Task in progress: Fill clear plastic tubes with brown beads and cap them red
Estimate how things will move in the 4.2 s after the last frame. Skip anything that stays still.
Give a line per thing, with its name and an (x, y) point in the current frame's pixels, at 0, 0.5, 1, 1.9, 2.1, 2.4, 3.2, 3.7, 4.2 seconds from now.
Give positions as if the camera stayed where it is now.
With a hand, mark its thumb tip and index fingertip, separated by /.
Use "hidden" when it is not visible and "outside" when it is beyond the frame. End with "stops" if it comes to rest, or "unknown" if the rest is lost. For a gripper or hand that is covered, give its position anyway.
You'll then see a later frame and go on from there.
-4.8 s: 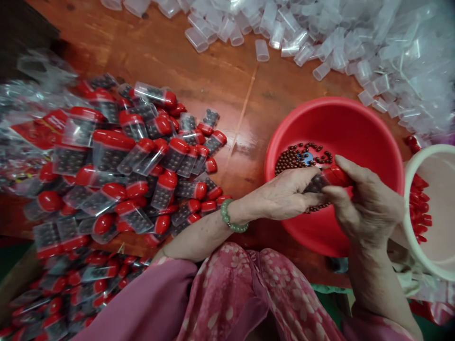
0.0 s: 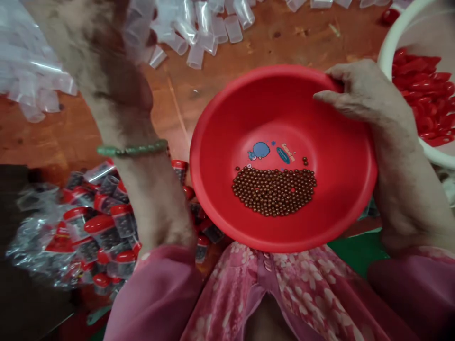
red plastic basin: (283, 158) (282, 160) (282, 160) (271, 159) (272, 157) (273, 155) (281, 140) (276, 156) (285, 172)
clear plastic tube: hidden hidden (286, 156) (304, 156) (304, 160) (305, 172) (283, 197) (272, 202) (264, 179)
right hand: (316, 98)/(318, 96) (301, 144)/(297, 144) (286, 165)/(285, 149) (311, 155)/(298, 156) (309, 156)/(304, 161) (307, 168)/(312, 170) (295, 207)/(285, 209) (274, 217)/(257, 206) (271, 214)/(271, 203)

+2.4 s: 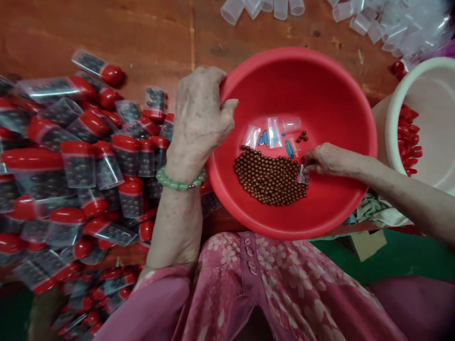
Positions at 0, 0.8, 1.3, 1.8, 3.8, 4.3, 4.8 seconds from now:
red plastic basin: (291, 142) (298, 132) (297, 144) (298, 157) stops
clear plastic tube: (304, 171) (279, 189) (278, 187) (299, 155) (274, 151) (297, 180) (287, 198)
left hand: (231, 101)/(227, 88) (227, 103)/(226, 82) (238, 89)/(234, 75) (302, 177)/(314, 140) (301, 178)/(290, 134) (329, 201)/(317, 171) (317, 223)/(299, 198)
right hand: (307, 168)/(310, 171) (289, 200)/(278, 201) (279, 202)/(259, 189) (303, 189)/(294, 182) unknown

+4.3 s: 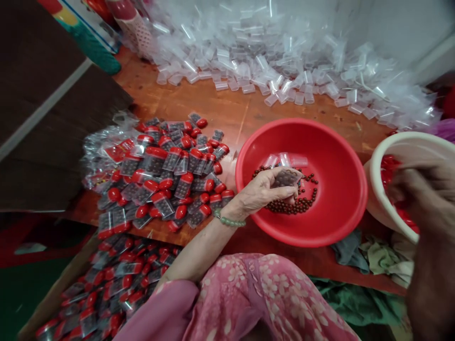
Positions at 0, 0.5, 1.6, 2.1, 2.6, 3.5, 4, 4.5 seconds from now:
clear plastic tube: (287, 180) (274, 192) (276, 184) (271, 177) (273, 176) (269, 173) (273, 178) (277, 183)
red plastic cap: hidden hidden (304, 183) (305, 166) (308, 149) (292, 175) (289, 165) (287, 173)
left hand: (302, 191)/(302, 179) (295, 206)/(289, 196) (302, 193)/(294, 188) (294, 189)/(288, 183) (295, 184)/(291, 179) (289, 180)/(285, 175) (293, 187)/(292, 179) (296, 193)/(291, 192)
right hand: (398, 172)/(393, 169) (285, 203)/(287, 193) (306, 160)/(307, 153) (307, 168)/(300, 158) (308, 157)/(303, 141) (296, 186)/(289, 171) (291, 171)/(289, 155) (291, 181)/(283, 168)

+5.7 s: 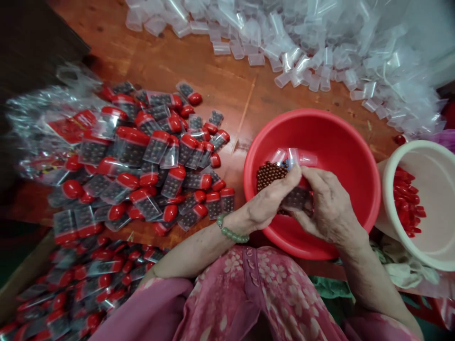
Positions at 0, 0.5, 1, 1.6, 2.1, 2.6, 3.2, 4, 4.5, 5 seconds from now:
clear plastic tube: (295, 199) (292, 205) (261, 185) (234, 167) stops
clear plastic tube: (279, 156) (279, 156) (279, 156) (279, 156) (279, 156) (279, 156) (279, 156) (285, 172) (293, 192) (318, 171)
clear plastic tube: (293, 156) (293, 156) (291, 158) (299, 175) (300, 186) (303, 182) (282, 166) (280, 142) (299, 160) (285, 153)
clear plastic tube: (308, 158) (308, 158) hidden hidden (317, 184) (321, 183) (319, 171) (317, 166) stops
left hand: (314, 166)/(320, 192) (281, 192)/(290, 176) unknown
right hand: (290, 200)/(300, 165) (296, 203)/(291, 183) (299, 165)/(287, 151) (297, 176)/(307, 175) (314, 183)/(302, 179) (315, 181)/(303, 176) (319, 176)/(314, 170) (280, 185)/(276, 188) (294, 210)/(274, 195) (320, 185)/(308, 162)

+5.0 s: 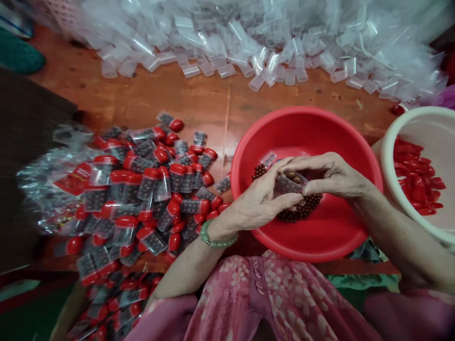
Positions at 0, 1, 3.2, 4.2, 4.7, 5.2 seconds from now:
clear plastic tube: (290, 183) (280, 179) (289, 186) (272, 170) (274, 177) (276, 177)
red plastic cap: hidden hidden (353, 161) (300, 178) (305, 164) (278, 166)
left hand: (306, 195)/(302, 159) (290, 189)/(289, 187) (312, 197)/(305, 189) (293, 176)/(290, 165) (293, 183)/(296, 178) (297, 189)/(291, 188)
right hand: (300, 193)/(283, 173) (288, 186)/(285, 183) (359, 180)/(351, 170) (294, 191)/(293, 175) (305, 172)/(295, 156) (288, 175)/(277, 167)

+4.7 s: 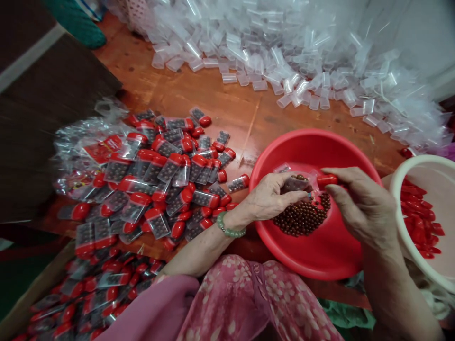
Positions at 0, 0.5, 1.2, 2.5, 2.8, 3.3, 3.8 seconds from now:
red plastic basin: (316, 204) (316, 204) (316, 204) (316, 204) (316, 204) (318, 198) (317, 189)
clear plastic tube: (294, 186) (298, 186) (296, 184) (185, 161) (185, 166) (187, 174) (187, 174)
clear plastic tube: (283, 170) (283, 170) (283, 170) (283, 170) (282, 172) (279, 189) (275, 210)
red plastic cap: (327, 180) (306, 176) (306, 173) (191, 152) (192, 157) (194, 164) (194, 164)
left hand: (311, 195)/(313, 191) (316, 201)/(309, 199) (321, 191)/(301, 202) (203, 162)/(196, 155) (235, 166)/(225, 146) (264, 169)/(263, 154) (264, 168)/(265, 154)
right hand: (324, 187)/(319, 171) (310, 186)/(306, 176) (296, 200)/(300, 166) (305, 178)/(303, 177) (294, 173)/(283, 168) (284, 177)/(279, 176) (277, 220)/(272, 217)

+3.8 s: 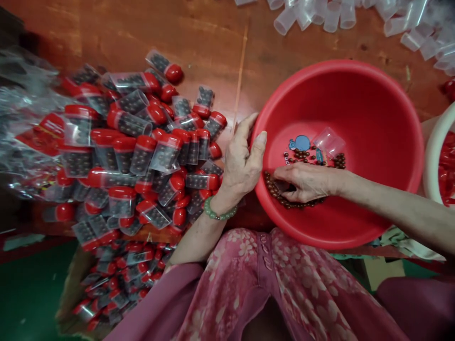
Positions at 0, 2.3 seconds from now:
red plastic basin: (337, 154) (355, 168)
clear plastic tube: (283, 184) (356, 149)
left hand: (269, 134)/(267, 113) (316, 168)/(315, 161)

